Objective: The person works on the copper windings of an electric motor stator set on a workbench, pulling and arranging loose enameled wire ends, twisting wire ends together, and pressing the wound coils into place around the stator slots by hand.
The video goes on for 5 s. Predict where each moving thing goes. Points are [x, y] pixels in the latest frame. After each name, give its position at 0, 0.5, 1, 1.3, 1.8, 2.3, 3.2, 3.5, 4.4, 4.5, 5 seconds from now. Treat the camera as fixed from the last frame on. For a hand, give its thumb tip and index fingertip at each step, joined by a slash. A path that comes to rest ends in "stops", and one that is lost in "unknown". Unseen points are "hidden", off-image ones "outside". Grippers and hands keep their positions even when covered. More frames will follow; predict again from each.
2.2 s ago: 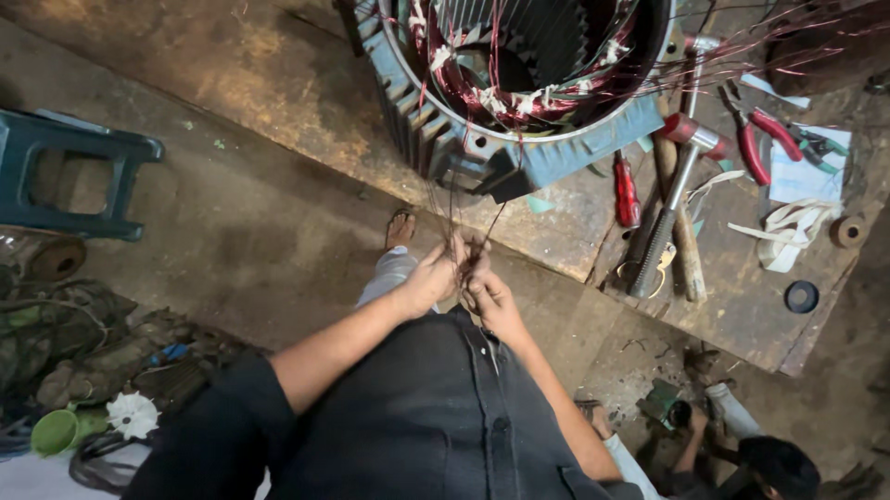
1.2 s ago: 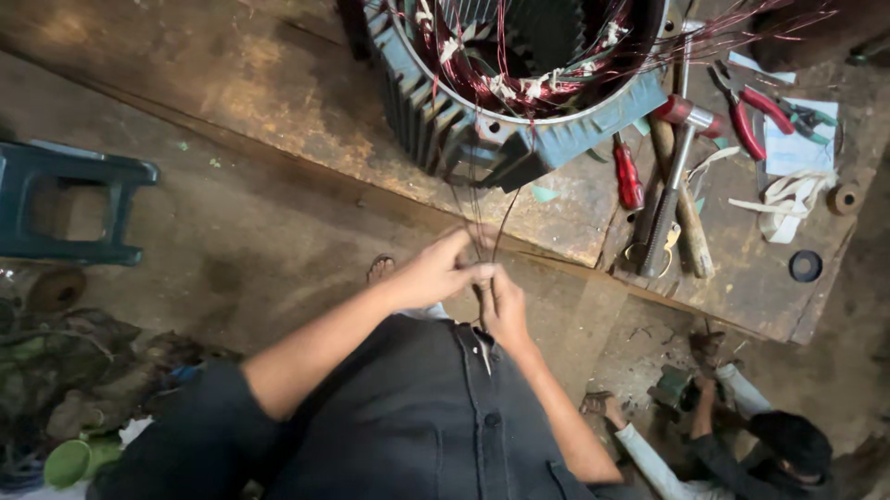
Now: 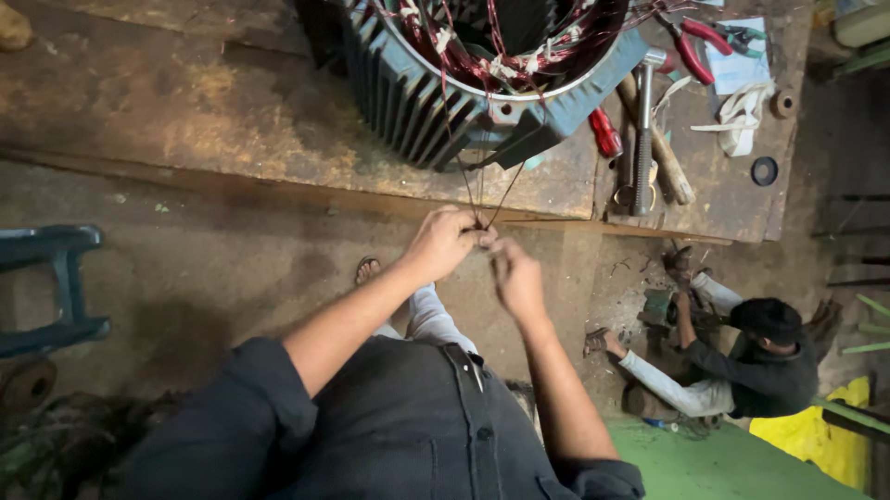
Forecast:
twisted bunch of copper wire ends: [483, 222] [471, 212] [461, 179] [469, 190] [475, 183] [481, 177] [481, 177] [481, 177] [481, 177] [481, 177] hidden
long copper wire lead bundle: [661, 11] [661, 11] [661, 11] [661, 11] [661, 11] outside outside stops
left hand: [498, 232]/[499, 229] [489, 222]/[491, 226] [464, 178]/[470, 172] [471, 216]/[459, 179] [589, 90]/[571, 47] outside outside [484, 58]/[482, 56] outside outside [422, 80]/[419, 50]
right hand: [488, 241]/[488, 241] [472, 242]/[464, 251] [465, 248]/[469, 218] [549, 260]/[544, 240] [633, 123]/[628, 112] [567, 8]/outside [594, 29]/[593, 9] [593, 35]/[588, 24] [627, 43]/[622, 35] [624, 48]/[622, 41] [612, 51]/[613, 48]

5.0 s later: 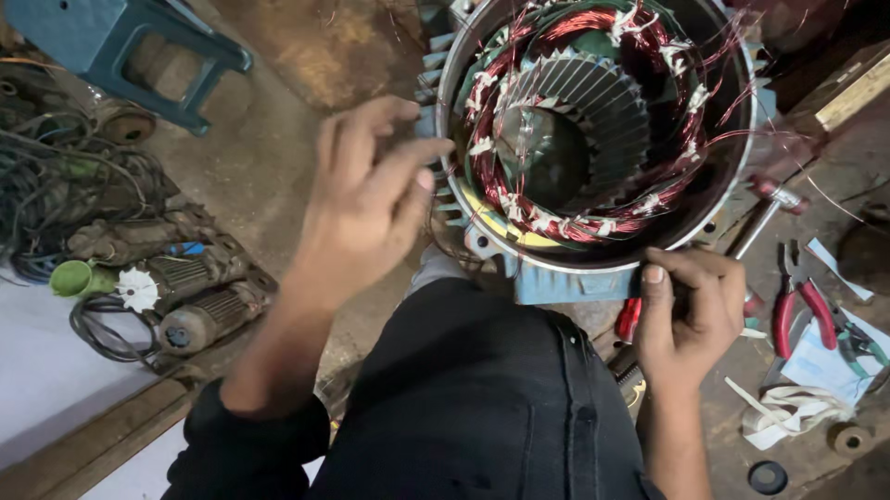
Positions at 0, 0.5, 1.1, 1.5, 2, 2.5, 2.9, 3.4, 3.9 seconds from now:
left hand: [428, 168]/[443, 143] [480, 201]/[488, 170] [474, 208]/[485, 175] [469, 208]/[482, 177] [444, 177]/[457, 145] [467, 177]/[476, 121] [466, 169]/[477, 119] [465, 155]/[461, 108] [464, 174]/[470, 146]

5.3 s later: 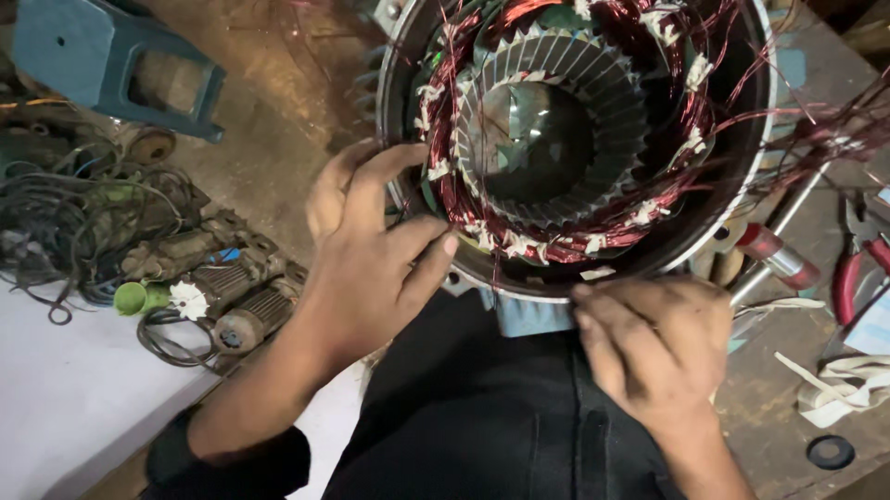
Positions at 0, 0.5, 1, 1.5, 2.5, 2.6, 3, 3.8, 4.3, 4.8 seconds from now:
thin copper wire lead: [484, 153] [478, 151] [498, 138] [515, 110] [517, 126] [517, 124] [508, 147] [508, 137] [491, 116] [499, 123]
left hand: [449, 246]/[441, 233] [411, 207]/[449, 183] [437, 177]/[433, 168] [457, 193]/[461, 174] [456, 197]/[451, 178] [454, 191]/[453, 179] [446, 184]/[453, 178] [444, 188]/[449, 185] [435, 188]/[441, 185] [448, 204]/[460, 188]
right hand: [587, 302]/[592, 293] [560, 296]/[565, 269] [531, 309]/[538, 285] [487, 276]/[508, 260] [486, 276]/[494, 259] [486, 281]/[493, 259] [478, 278]/[481, 285] [467, 280]/[477, 269] [467, 269]/[485, 249] [465, 264]/[478, 233]

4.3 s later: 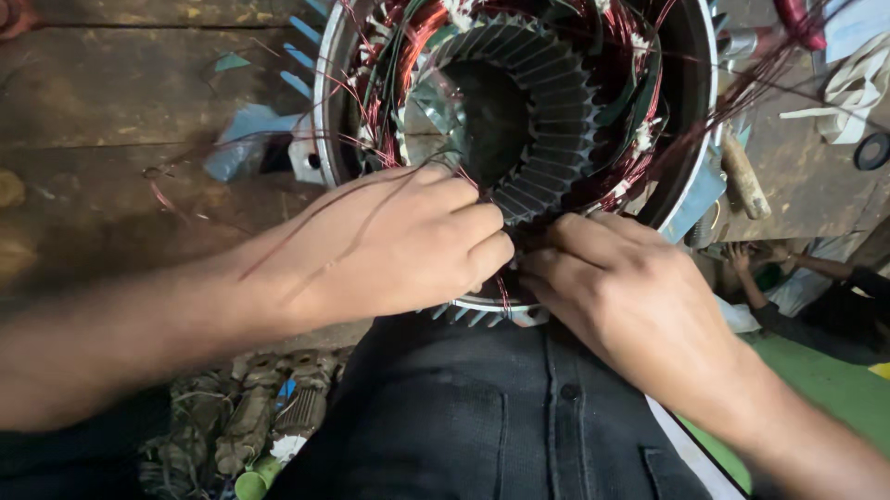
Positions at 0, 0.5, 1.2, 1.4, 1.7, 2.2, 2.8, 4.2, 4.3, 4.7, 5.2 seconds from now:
thin copper wire lead: [452, 164] [465, 165] [481, 182] [482, 180] [488, 202] [488, 202] [488, 202] [488, 202] [488, 202] [488, 202] [498, 228]
left hand: [458, 257]/[461, 251] [482, 263]/[479, 242] [430, 265]/[453, 251] [430, 254]/[447, 245] [425, 278]/[459, 246] [440, 295]/[428, 300] [498, 304]/[490, 302] [576, 288]/[563, 257] [602, 268]/[584, 238] [549, 270]/[504, 251] [520, 249]/[511, 230]
right hand: [537, 296]/[538, 269] [533, 294]/[523, 263] [510, 319]/[512, 265] [508, 312]/[512, 258] [560, 335]/[564, 296] [584, 316]/[580, 300] [638, 300]/[630, 289] [665, 257]/[658, 242] [666, 253]/[660, 241] [666, 259]/[660, 246] [660, 251]/[653, 241]

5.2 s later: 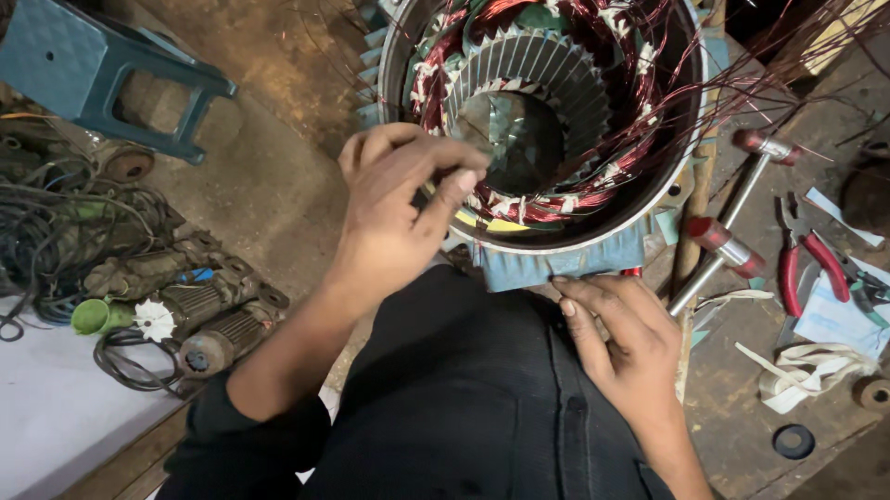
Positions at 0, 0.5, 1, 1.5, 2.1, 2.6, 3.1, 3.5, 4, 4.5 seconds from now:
long copper wire lead bundle: [723, 94] [723, 94] [723, 94] [723, 94] [723, 94] [707, 149] [723, 110] [724, 104] [768, 179] [741, 162]
thin copper wire lead: [470, 160] [377, 201] [362, 100] hidden hidden hidden hidden hidden hidden hidden
copper wire strand pair: hidden hidden hidden hidden [563, 138] [554, 122] [626, 162] [316, 176] [306, 89] hidden
left hand: [471, 181]/[477, 160] [405, 185]/[422, 161] [376, 135]/[405, 157] [500, 188]/[488, 169] [527, 205]/[515, 195] [570, 197]/[558, 190] [602, 208]/[563, 194] [385, 164]/[407, 182] [307, 62]/[310, 5] [544, 188]/[545, 132]
right hand: [567, 301]/[568, 283] [575, 300]/[575, 283] [581, 302]/[580, 281] [581, 294]/[582, 276] [582, 285]/[581, 267] [593, 210]/[600, 153] [614, 130]/[629, 86] [753, 57]/[717, 64] [744, 188]/[736, 159] [647, 166]/[716, 94]

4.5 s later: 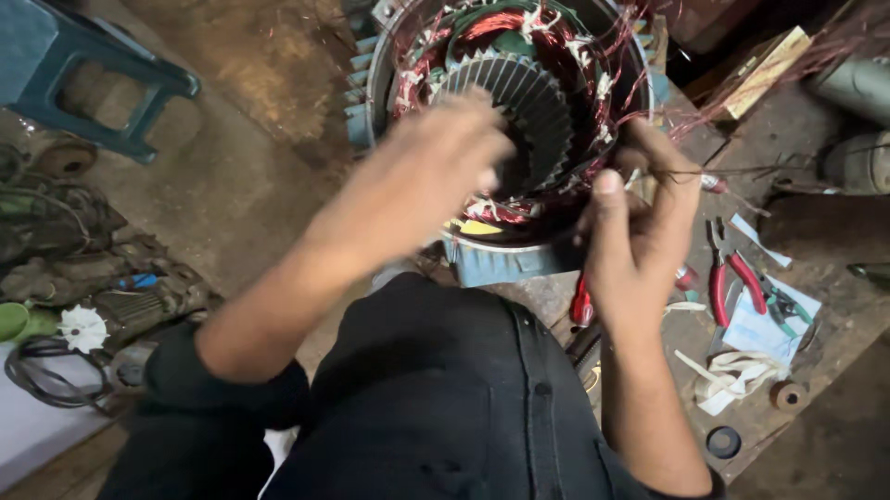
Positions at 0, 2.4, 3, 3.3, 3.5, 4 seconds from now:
long copper wire lead bundle: [681, 172] [542, 387] [508, 328] [523, 306] [530, 293] [523, 302]
left hand: [517, 190]/[519, 140] [518, 352]/[540, 346] [417, 316]/[429, 308] [470, 356]/[498, 344] [487, 329]/[502, 306] [524, 379]/[547, 378]
right hand: [605, 176]/[661, 117] [604, 404]/[650, 378] [488, 348]/[479, 349] [481, 368]/[475, 367] [484, 362]/[482, 362] [527, 395]/[544, 375]

